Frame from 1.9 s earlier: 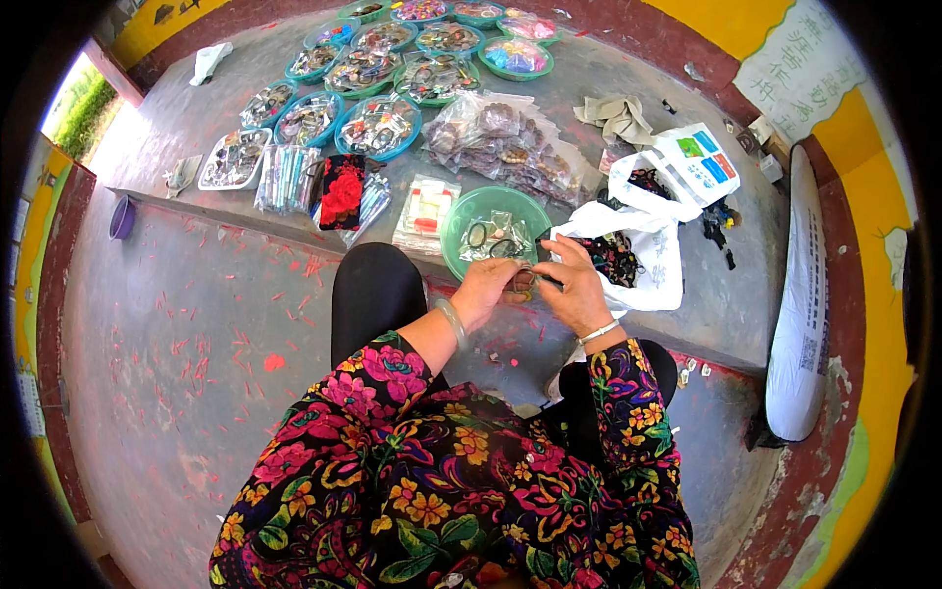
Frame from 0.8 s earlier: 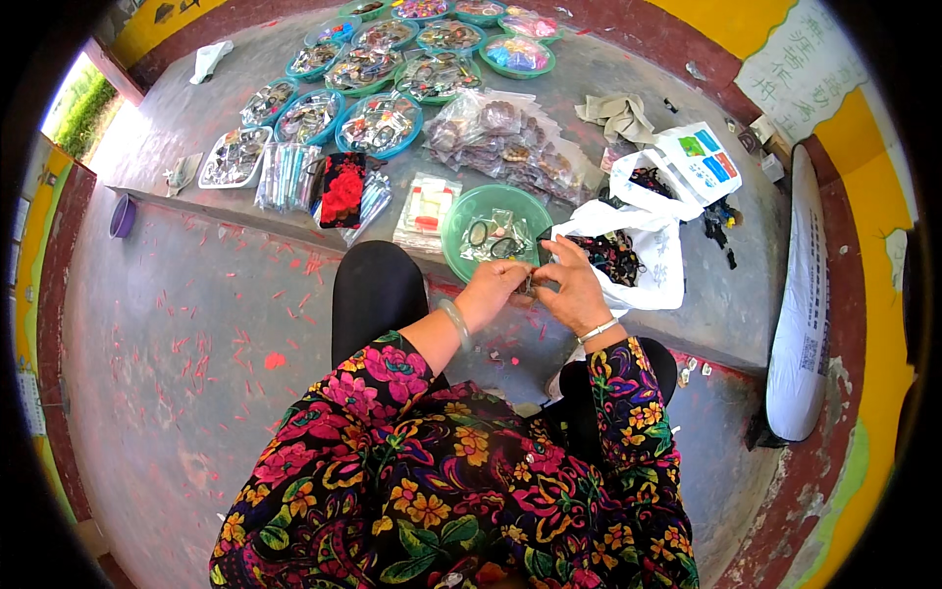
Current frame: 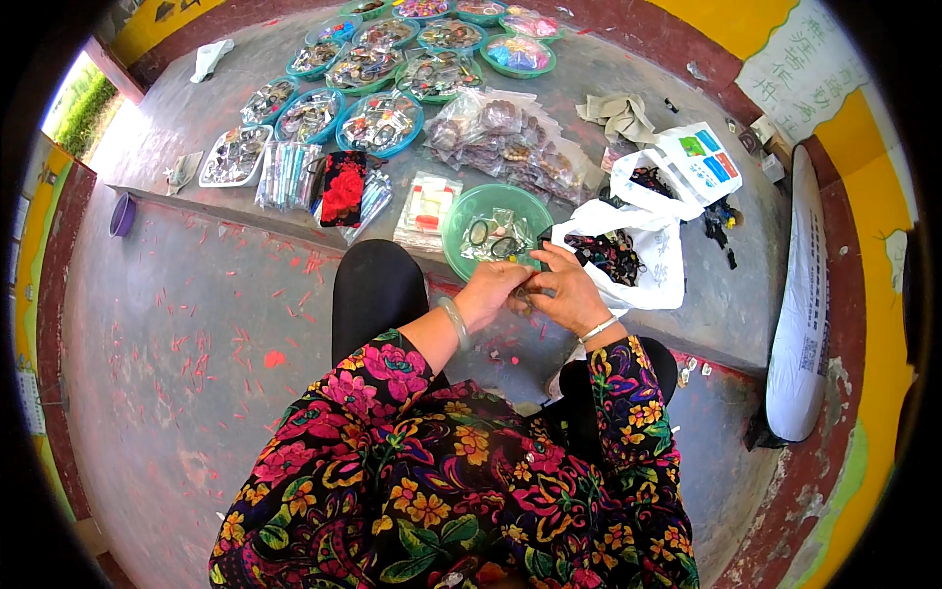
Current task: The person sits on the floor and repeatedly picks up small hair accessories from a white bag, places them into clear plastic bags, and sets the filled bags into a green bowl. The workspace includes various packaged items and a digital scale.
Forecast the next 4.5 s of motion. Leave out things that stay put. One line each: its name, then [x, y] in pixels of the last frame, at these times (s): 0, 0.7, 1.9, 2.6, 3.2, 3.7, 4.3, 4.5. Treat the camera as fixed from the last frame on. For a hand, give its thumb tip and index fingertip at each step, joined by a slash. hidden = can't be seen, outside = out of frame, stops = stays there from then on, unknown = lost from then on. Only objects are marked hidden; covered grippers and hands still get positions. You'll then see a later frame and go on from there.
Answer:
clear plastic bag with yellow-bead hair tie: [521, 296] [527, 292] [522, 295] [508, 303] [533, 312] [530, 311] [530, 308] [529, 297]
left hand: [528, 268]/[536, 280] [523, 278]/[537, 266] [385, 249]/[396, 241] [509, 306]/[521, 280] [537, 302]/[545, 296] [533, 309]/[538, 302] [534, 303]/[540, 299] [527, 289]/[533, 288]
right hand: [537, 295]/[532, 286] [541, 289]/[537, 285] [537, 287]/[536, 282] [523, 297]/[523, 294] [550, 301]/[548, 295] [537, 303]/[538, 294] [540, 299]/[542, 294] [541, 290]/[548, 270]

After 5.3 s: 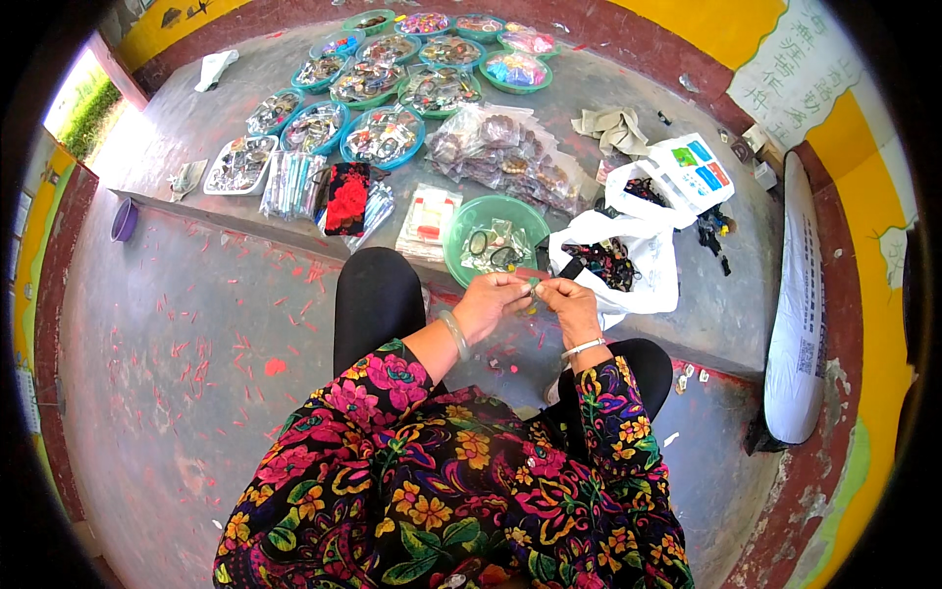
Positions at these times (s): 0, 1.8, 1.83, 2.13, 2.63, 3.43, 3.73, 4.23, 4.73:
left hand: [523, 284]/[529, 284] [529, 293]/[540, 294] [530, 295]/[541, 296] [531, 300]/[542, 297] [529, 307]/[536, 300] [529, 308]/[537, 302] [526, 307]/[532, 302] [530, 305]/[536, 297] [529, 297]/[532, 300]

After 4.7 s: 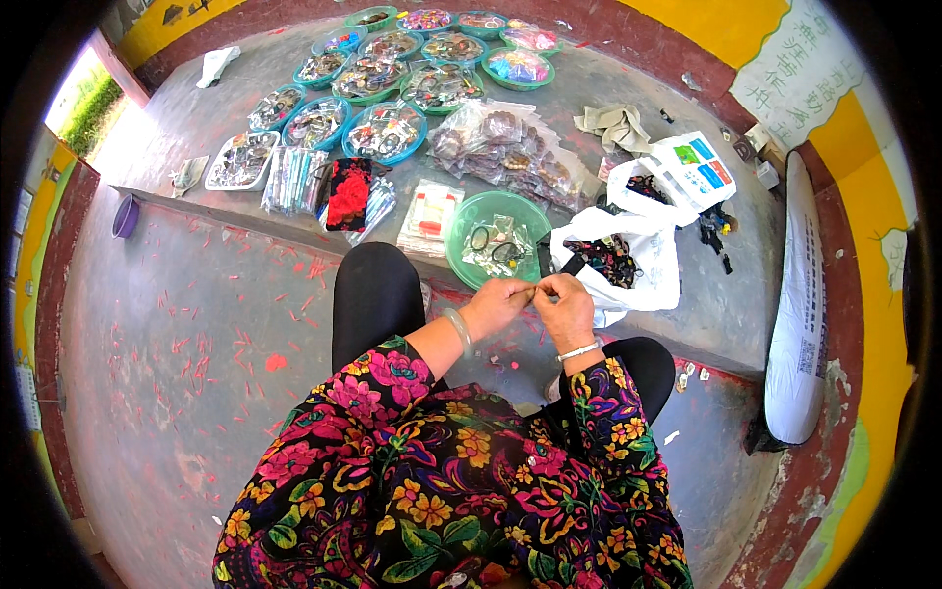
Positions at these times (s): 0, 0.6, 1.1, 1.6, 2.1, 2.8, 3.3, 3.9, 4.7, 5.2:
clear plastic bag with yellow-bead hair tie: [528, 300] [519, 287] [501, 271] [504, 275] [501, 273] [504, 275] [511, 289] [519, 290] [537, 308] [536, 311]
red peel-off strip: hidden [552, 277] [536, 298] hidden hidden [544, 321] hidden hidden hidden hidden
left hand: [530, 293]/[533, 296] [521, 274]/[532, 278] [493, 254]/[503, 253] [497, 255]/[505, 255] [496, 253]/[506, 255] [499, 255]/[508, 258] [510, 263]/[522, 265] [512, 266]/[524, 269] [529, 283]/[539, 282] [528, 284]/[538, 288]
right hand: [542, 290]/[545, 290] [565, 275]/[565, 275] [539, 299]/[540, 300] [534, 342]/[526, 334] [538, 312]/[523, 304] [542, 299]/[545, 314] [698, 403]/[702, 404] [594, 288]/[591, 278] [549, 288]/[548, 285] [550, 292]/[545, 280]

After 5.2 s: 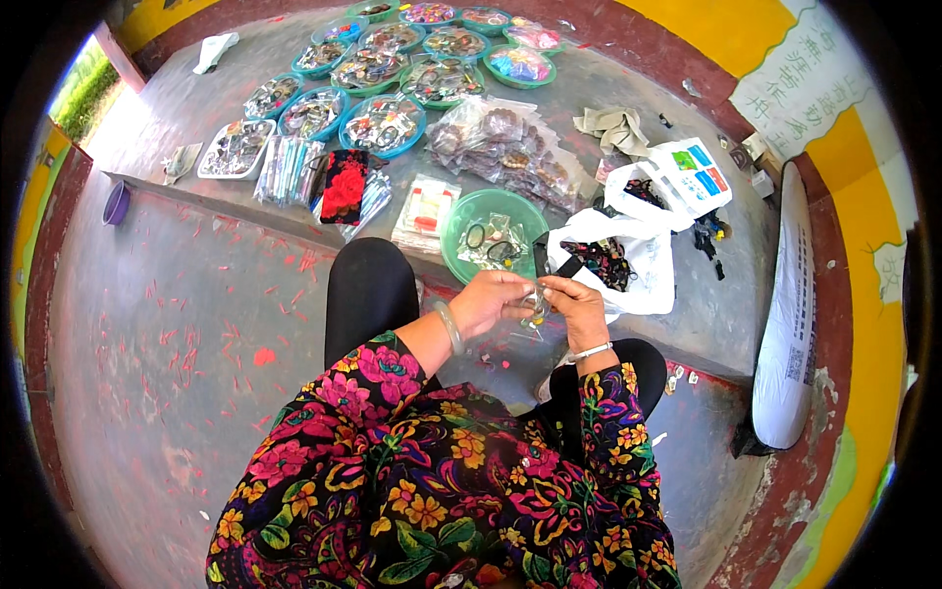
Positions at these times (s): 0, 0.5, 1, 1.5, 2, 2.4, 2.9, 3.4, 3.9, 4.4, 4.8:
clear plastic bag with yellow-bead hair tie: [533, 312] [530, 317] [533, 315] [531, 307] [534, 307] [531, 307] [530, 314] [530, 308] [532, 307] [520, 281] [522, 283]
left hand: [526, 285]/[535, 289] [521, 282]/[531, 284] [525, 283]/[532, 288] [526, 282]/[535, 287] [527, 282]/[535, 291] [528, 283]/[534, 287] [529, 288]/[531, 293] [524, 280]/[528, 288] [524, 281]/[530, 286] [502, 260]/[509, 266] [503, 264]/[507, 268]
right hand: [547, 294]/[543, 282] [550, 298]/[542, 290] [550, 298]/[541, 290] [545, 288]/[545, 282] [545, 291]/[545, 295] [549, 290]/[547, 294] [545, 291]/[544, 295] [552, 284]/[548, 288] [547, 289]/[545, 294] [540, 299]/[539, 305] [546, 302]/[544, 309]

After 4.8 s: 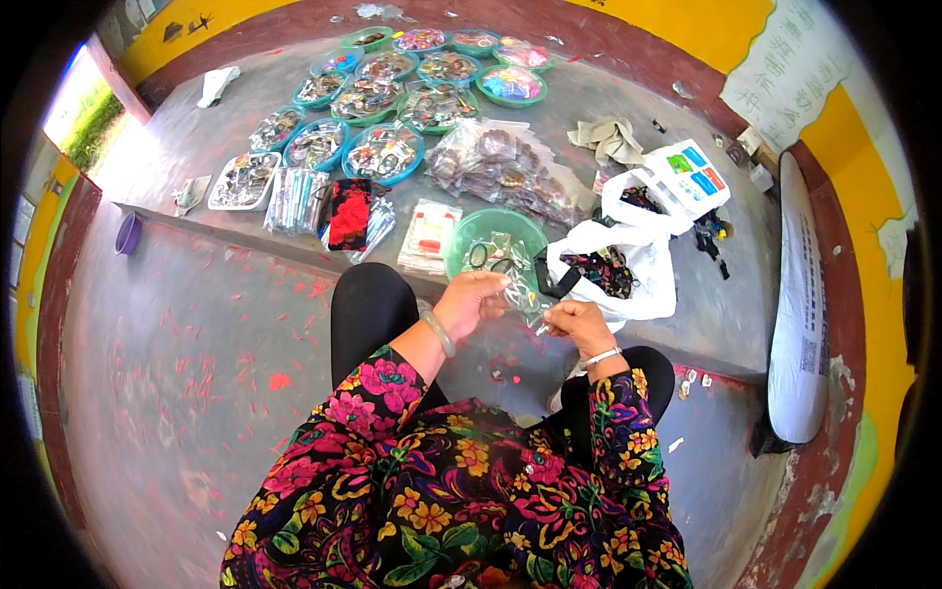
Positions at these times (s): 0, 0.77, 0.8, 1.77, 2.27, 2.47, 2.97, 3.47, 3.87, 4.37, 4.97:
clear plastic bag with yellow-bead hair tie: [524, 297] [500, 256] stops
small stack of clear bags with red strips: [431, 234] [431, 234] [431, 234] [437, 222] [475, 197] [527, 260] [526, 332] [522, 322] [521, 321] [520, 330] [469, 277]
empty clear bag with red strip: hidden hidden hidden hidden hidden hidden hidden hidden hidden [530, 337] [553, 306]
left hand: [503, 280]/[508, 283] [463, 249]/[466, 249] [458, 248]/[460, 247] [431, 238]/[426, 232] [477, 216]/[478, 209] [520, 277]/[524, 269] [533, 317]/[540, 314] [529, 314]/[534, 308] [531, 317]/[538, 307] [531, 329]/[538, 323] [465, 275]/[469, 260]
right hand: [548, 314]/[546, 321] [557, 314]/[552, 319] [556, 315]/[551, 320] [536, 329]/[534, 333] [544, 312]/[542, 317] [560, 286]/[555, 288] [545, 303]/[547, 311] [542, 301]/[542, 303] [545, 301]/[546, 298] [562, 293]/[564, 292] [588, 286]/[589, 284]

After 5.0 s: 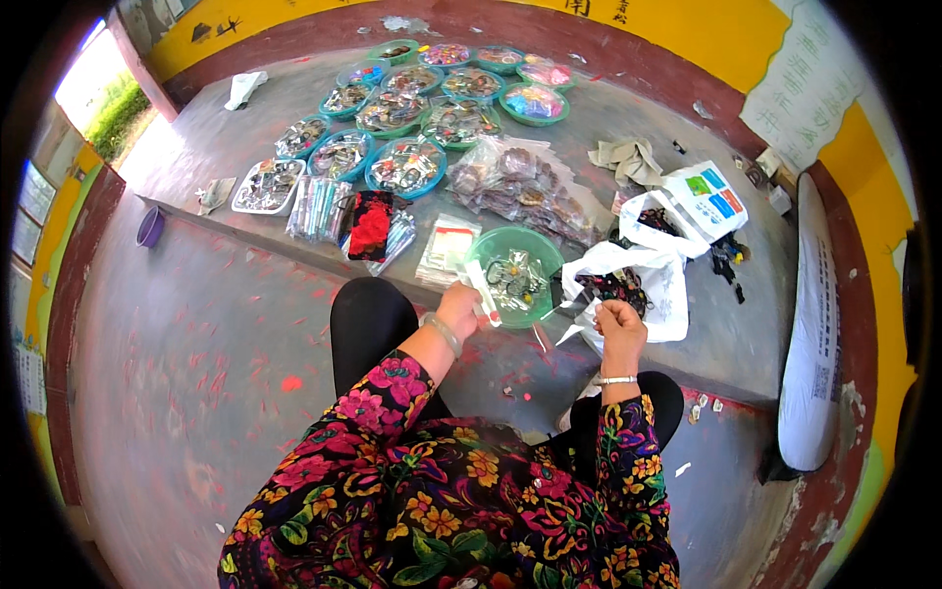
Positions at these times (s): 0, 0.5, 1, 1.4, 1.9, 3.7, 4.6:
small stack of clear bags with red strips: [483, 293] [453, 244] stops
empty clear bag with red strip: [564, 325] [558, 331] [567, 319] [562, 313] [542, 307] [550, 306] [551, 309]
left hand: [480, 291]/[484, 277] [439, 256]/[440, 246] [511, 262]/[515, 243] [543, 326]/[559, 312] [538, 311]/[541, 315] [541, 316]/[543, 318] [546, 319]/[551, 318]
right hand: [599, 307]/[601, 305] [585, 314]/[587, 314] [595, 308]/[597, 310] [579, 314]/[578, 319] [550, 325]/[548, 326] [556, 329]/[556, 328] [554, 328]/[560, 331]

